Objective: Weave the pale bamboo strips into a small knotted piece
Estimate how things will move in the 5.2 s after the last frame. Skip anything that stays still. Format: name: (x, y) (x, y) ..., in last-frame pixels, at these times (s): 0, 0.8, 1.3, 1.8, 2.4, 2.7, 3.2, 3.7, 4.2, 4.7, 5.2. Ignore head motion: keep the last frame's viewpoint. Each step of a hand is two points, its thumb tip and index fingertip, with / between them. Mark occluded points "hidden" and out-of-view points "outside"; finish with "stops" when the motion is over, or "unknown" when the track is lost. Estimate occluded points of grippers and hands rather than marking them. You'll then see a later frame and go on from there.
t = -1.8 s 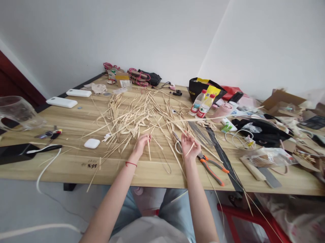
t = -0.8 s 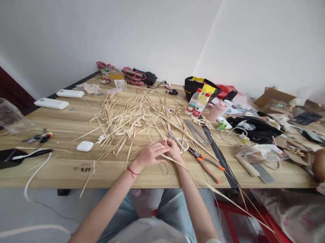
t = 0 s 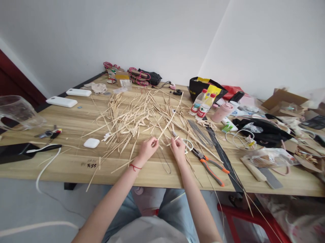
pale bamboo strip with knot: (159, 138) (165, 142) (165, 142) (163, 142) (162, 143) (159, 141) (163, 143) stops
left hand: (159, 144)/(158, 145) (164, 148)/(164, 150) (163, 147)/(162, 148) (161, 144)/(162, 145) (160, 143)/(161, 144) (158, 141)/(158, 143) (161, 144)/(161, 146) (162, 145)/(165, 144) (161, 145)/(163, 142) (160, 143)/(162, 142) (162, 143)/(163, 142)
right hand: (172, 140)/(173, 144) (166, 142)/(167, 146) (165, 144)/(164, 145) (165, 142)/(164, 147) (163, 145)/(163, 149) (162, 146)/(163, 150) (163, 144)/(162, 150) (165, 143)/(164, 149) (163, 144)/(163, 146) stops

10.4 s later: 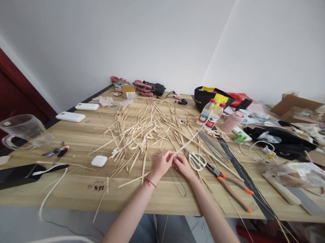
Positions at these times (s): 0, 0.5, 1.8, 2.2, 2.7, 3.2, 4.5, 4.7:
right hand: (173, 159)/(172, 161) (173, 158)/(174, 163) (176, 153)/(176, 156) (176, 153)/(175, 157) (178, 152)/(179, 155) (180, 152)/(177, 156) (178, 154)/(176, 155) (180, 153)/(176, 153)

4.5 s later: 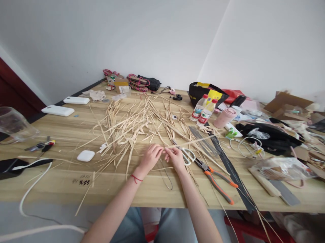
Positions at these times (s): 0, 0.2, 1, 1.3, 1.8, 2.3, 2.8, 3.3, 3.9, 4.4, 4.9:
right hand: (167, 149)/(165, 150) (168, 148)/(164, 149) (165, 149)/(162, 150) (165, 150)/(164, 150) (169, 149)/(167, 151) (173, 146)/(169, 147) (170, 147)/(167, 150) (164, 153)/(162, 157) (167, 149)/(166, 153) (169, 149)/(166, 153) (170, 148)/(168, 151)

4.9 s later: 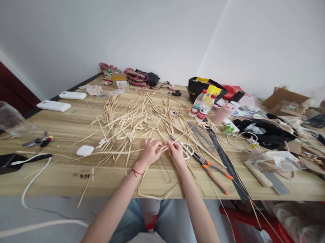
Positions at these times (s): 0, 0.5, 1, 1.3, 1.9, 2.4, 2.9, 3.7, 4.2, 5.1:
left hand: (164, 148)/(163, 149) (162, 147)/(162, 150) (163, 148)/(163, 151) (162, 147)/(163, 150) (158, 144)/(158, 146) (157, 143)/(158, 145) (161, 148)/(165, 143) (163, 147)/(167, 145) stops
right hand: (169, 142)/(166, 146) (167, 143)/(164, 149) (167, 144)/(167, 148) (167, 144)/(168, 148) (175, 142)/(176, 147) (179, 143)/(180, 146) (177, 143)/(181, 144) (166, 150)/(165, 152) (167, 150)/(165, 151) (166, 146)/(167, 145)

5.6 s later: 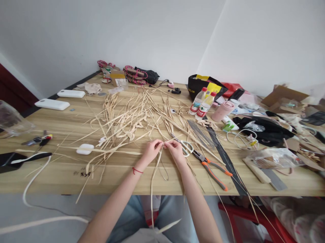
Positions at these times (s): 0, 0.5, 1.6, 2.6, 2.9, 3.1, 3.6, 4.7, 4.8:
left hand: (163, 144)/(164, 147) (163, 144)/(162, 148) (162, 146)/(164, 148) (158, 141)/(159, 142) (160, 142)/(161, 139) (161, 143)/(162, 137) (159, 143)/(159, 142) (160, 145)/(161, 145) (160, 144)/(160, 145)
right hand: (166, 143)/(165, 145) (166, 144)/(164, 145) (166, 148)/(164, 148) (222, 130)/(220, 131) (207, 115)/(221, 109) (173, 132)/(176, 127) (191, 132)/(190, 135) (164, 141)/(165, 141) (165, 141)/(165, 141)

